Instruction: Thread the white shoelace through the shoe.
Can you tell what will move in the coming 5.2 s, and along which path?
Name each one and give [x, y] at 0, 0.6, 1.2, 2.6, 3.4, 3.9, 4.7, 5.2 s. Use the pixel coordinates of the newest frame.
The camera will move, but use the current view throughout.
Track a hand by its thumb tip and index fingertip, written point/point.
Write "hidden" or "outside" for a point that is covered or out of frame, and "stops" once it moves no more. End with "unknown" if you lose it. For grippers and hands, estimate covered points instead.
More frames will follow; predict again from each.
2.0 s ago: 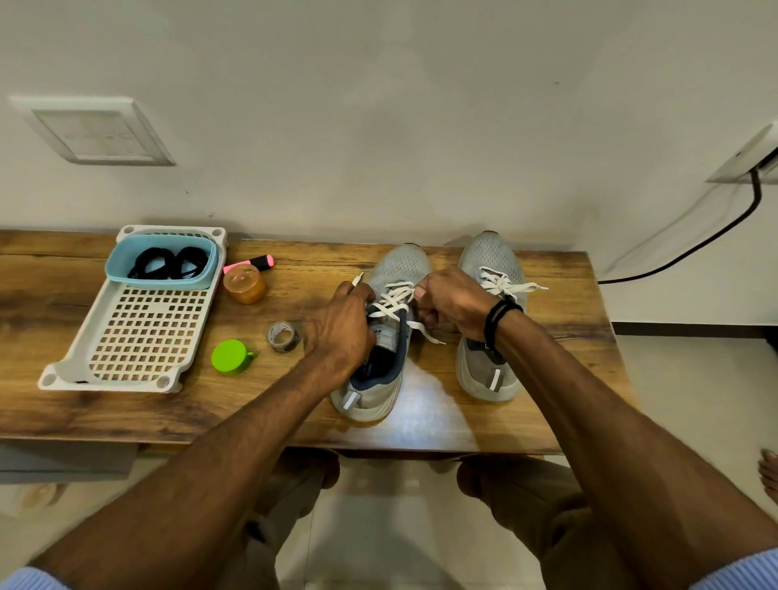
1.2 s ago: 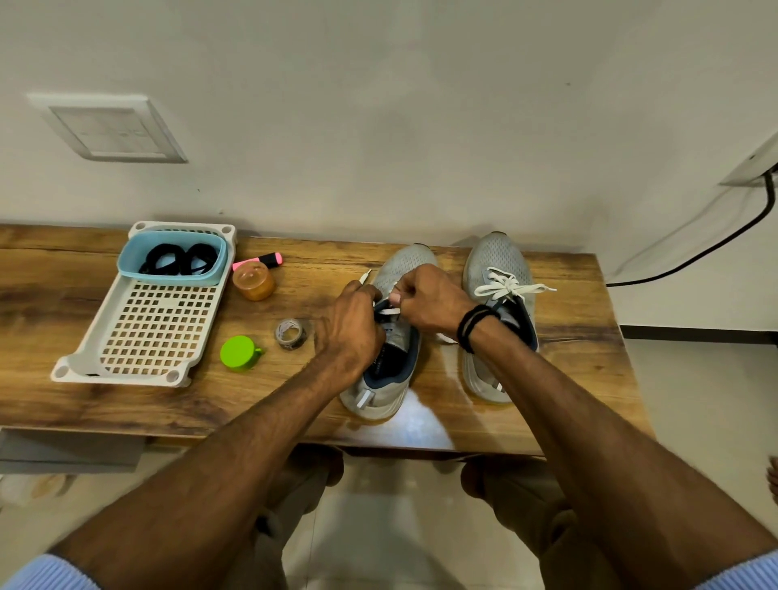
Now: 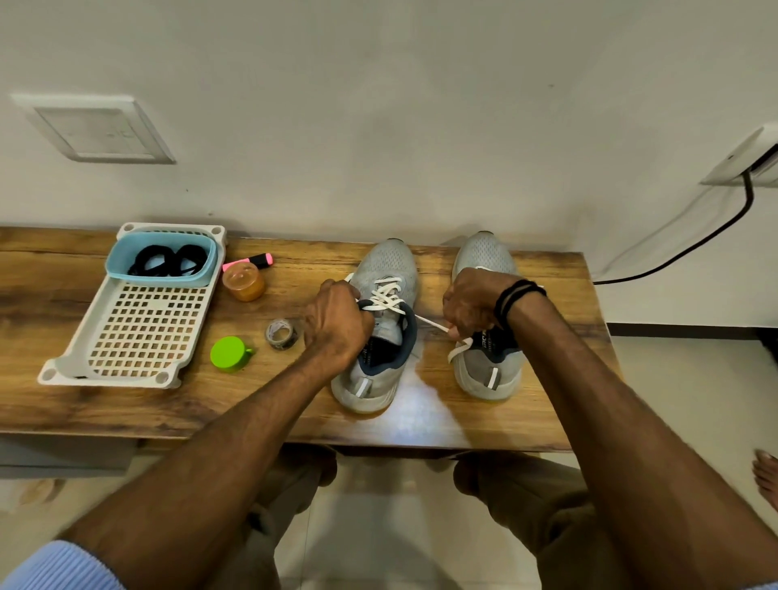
grey sneaker with navy collar: [382, 327] [375, 326] [375, 326] [388, 322] [377, 326] [380, 327] [383, 329] [388, 308]
left hand: [357, 314]/[354, 294] [353, 268]/[359, 260] [349, 211]/[328, 178] [372, 290]/[343, 261] [369, 326]/[360, 290] [364, 316]/[351, 313] [365, 322]/[356, 309] [365, 311]/[354, 271]
right hand: [437, 324]/[463, 332] [435, 280]/[413, 284] [420, 208]/[418, 213] [407, 257]/[425, 227] [415, 286]/[411, 286] [392, 295]/[393, 299] [403, 290]/[401, 287] [405, 284]/[410, 279]

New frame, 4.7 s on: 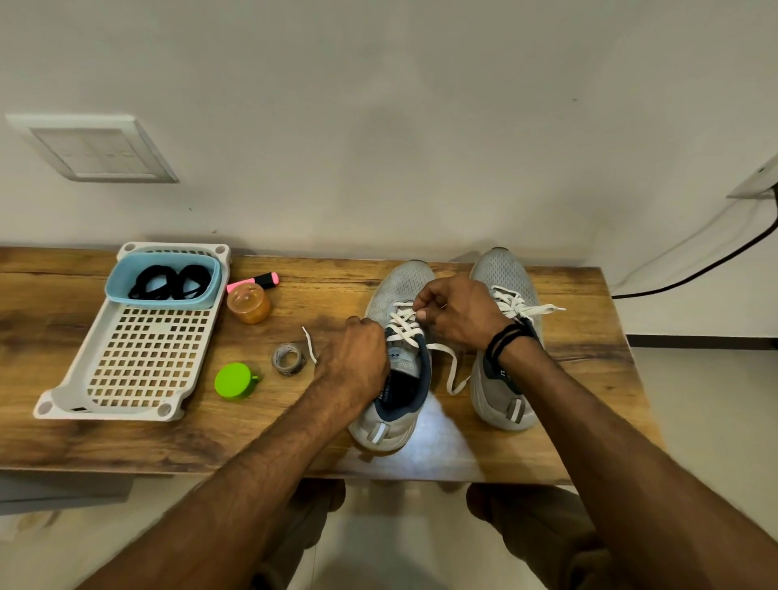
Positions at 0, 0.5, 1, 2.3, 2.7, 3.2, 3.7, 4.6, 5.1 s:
grey sneaker with navy collar: [399, 358] [405, 337] [409, 320] [408, 319] [406, 337] [402, 351] stops
white shoelace: [405, 325] [408, 309] [412, 298] [413, 299] [405, 307] [405, 318] stops
left hand: [378, 347]/[368, 333] [378, 336]/[366, 294] [380, 313]/[367, 271] [385, 313]/[372, 273] [380, 339]/[375, 315] [376, 350]/[370, 328] [370, 347]/[367, 331] [367, 337]/[363, 333] [374, 336]/[368, 324]
right hand: [417, 313]/[415, 310] [420, 308]/[425, 302] [427, 296]/[430, 289] [432, 285]/[425, 280] [431, 291]/[424, 294] [431, 301]/[422, 298] [433, 312]/[437, 316] [400, 312]/[400, 313] [398, 318]/[403, 320]

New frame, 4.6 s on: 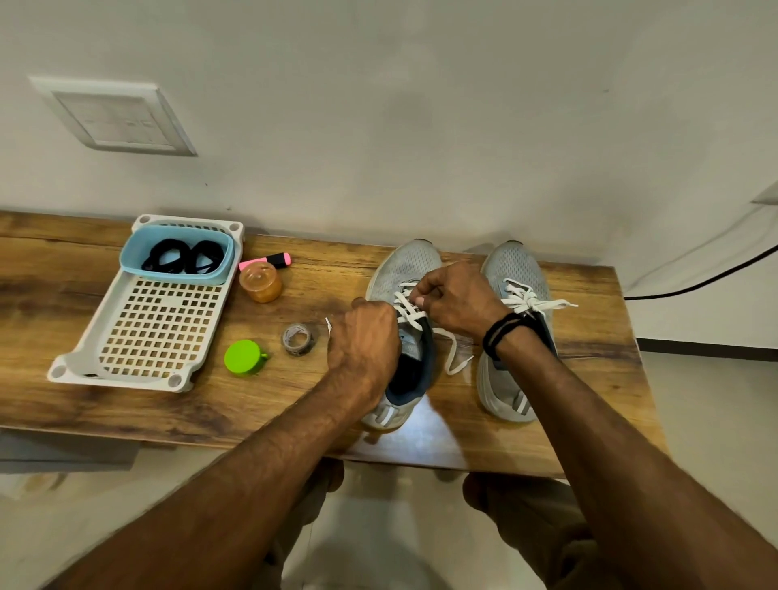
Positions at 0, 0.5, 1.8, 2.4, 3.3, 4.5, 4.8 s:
grey sneaker with navy collar: [407, 337] [412, 337] [412, 337] [409, 334] [422, 329] stops
white shoelace: [410, 308] [413, 309] [416, 302] [412, 299] [425, 302] [416, 297] [419, 297]
left hand: [378, 322]/[373, 317] [385, 320]/[380, 308] [387, 314]/[379, 317] [388, 315]/[376, 317] [397, 313]/[388, 307] [389, 314]/[384, 315] [391, 311]/[384, 314]
right hand: [412, 298]/[412, 300] [410, 304]/[415, 307] [435, 276]/[431, 279] [415, 292]/[418, 293] [426, 273]/[435, 285] [438, 299]/[436, 301] [434, 299]/[433, 303]

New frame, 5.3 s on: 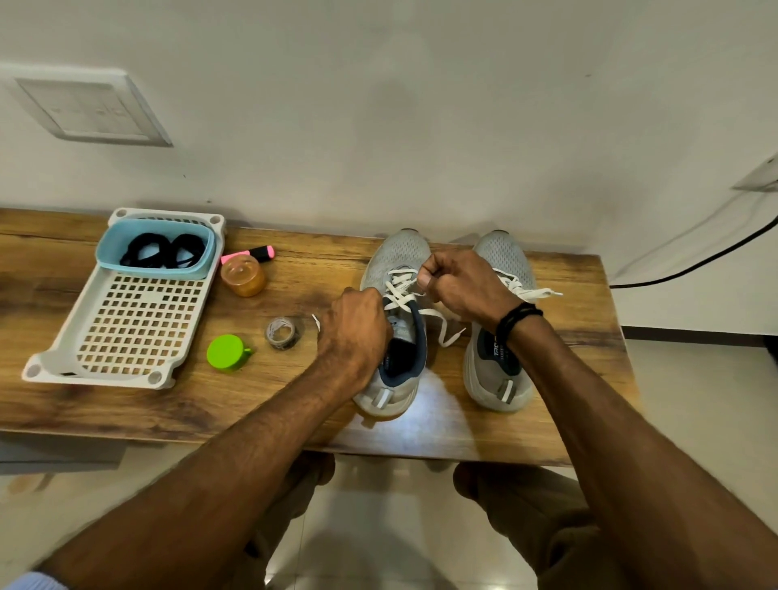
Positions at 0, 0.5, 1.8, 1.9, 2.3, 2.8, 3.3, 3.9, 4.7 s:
grey sneaker with navy collar: [397, 325] [401, 327] [395, 317] [393, 307] [391, 317] [386, 326] [386, 326] [386, 326] [408, 321]
white shoelace: [401, 291] [401, 299] [398, 284] [391, 274] [403, 281] [397, 288] [398, 288] [400, 278] [436, 222]
left hand: [376, 309]/[369, 309] [381, 307]/[367, 309] [369, 301]/[361, 298] [371, 300]/[363, 299] [376, 301]/[356, 297] [372, 206]/[357, 248] [354, 129]/[363, 154] [413, 144]/[411, 136] [454, 140]/[454, 131]
right hand: [421, 279]/[418, 283] [389, 283]/[401, 289] [443, 283]/[442, 294] [472, 256]/[465, 262] [471, 244]/[454, 250] [466, 242]/[448, 228] [453, 185]/[443, 184] [453, 135]/[452, 132] [471, 123]/[471, 112]

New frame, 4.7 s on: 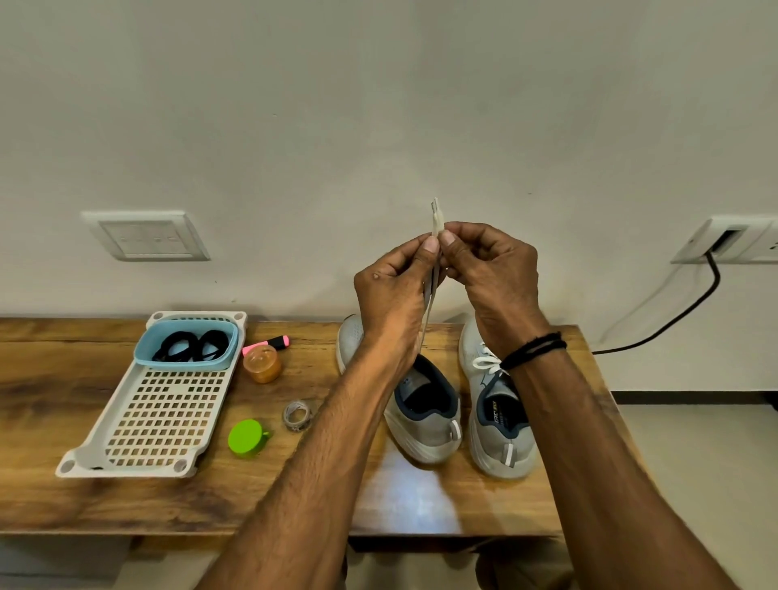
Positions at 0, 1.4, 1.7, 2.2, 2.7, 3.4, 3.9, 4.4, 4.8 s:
grey sneaker with navy collar: [411, 389] [405, 394] [403, 394] [401, 398] [404, 397] [403, 398] [403, 398] [403, 398] [404, 405]
white shoelace: [427, 308] [409, 343] [409, 347] [413, 351] [413, 352] [411, 356] [412, 356] [412, 357] [413, 348]
left hand: [433, 249]/[433, 242] [404, 241]/[417, 243] [396, 236]/[411, 237] [390, 238]/[403, 230] [398, 226]/[409, 224] [430, 243]/[434, 245] [440, 254]/[444, 254] [442, 244]/[447, 254] [452, 357]/[414, 339]
right hand: [444, 238]/[443, 230] [425, 367]/[419, 362] [422, 366]/[420, 364] [425, 369]/[421, 369] [424, 368]/[422, 369] [449, 224]/[447, 225] [455, 224]/[464, 218] [441, 241]/[433, 244] [431, 217]/[420, 229]

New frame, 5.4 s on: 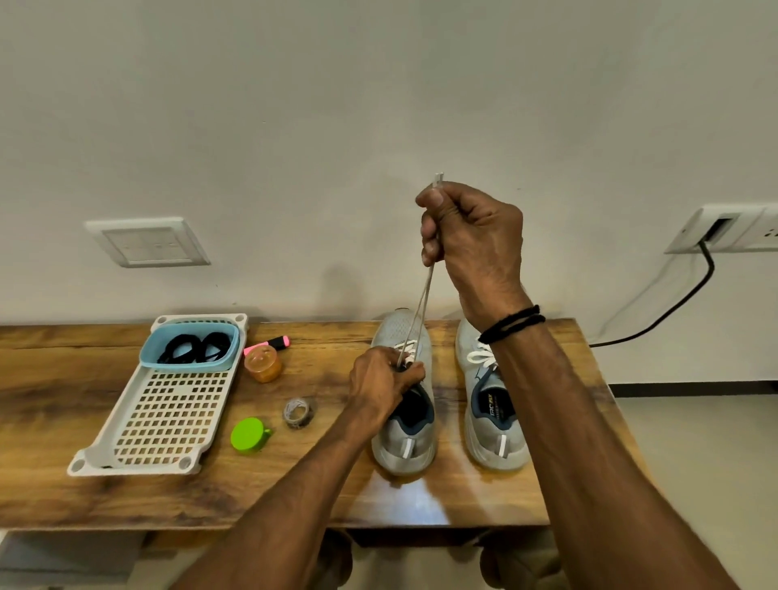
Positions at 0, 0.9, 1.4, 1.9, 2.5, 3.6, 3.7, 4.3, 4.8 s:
grey sneaker with navy collar: [406, 393] [394, 393] [387, 383] stops
white shoelace: [410, 344] [393, 356] [393, 356] [393, 356] [393, 356] [391, 351] stops
left hand: [433, 372]/[412, 369] [380, 387]/[369, 385] [355, 387]/[348, 381] [384, 371]/[362, 376] [380, 366]/[360, 370] [321, 320]/[345, 323] [326, 316]/[343, 315] [364, 317]/[377, 342] [370, 319]/[382, 329]
right hand: [431, 195]/[418, 204] [404, 380]/[425, 318] [419, 382]/[421, 380] [415, 370]/[421, 371] [392, 384]/[420, 378] [407, 364]/[430, 361] [408, 357]/[433, 359] [411, 320]/[402, 334] [395, 330]/[393, 328]

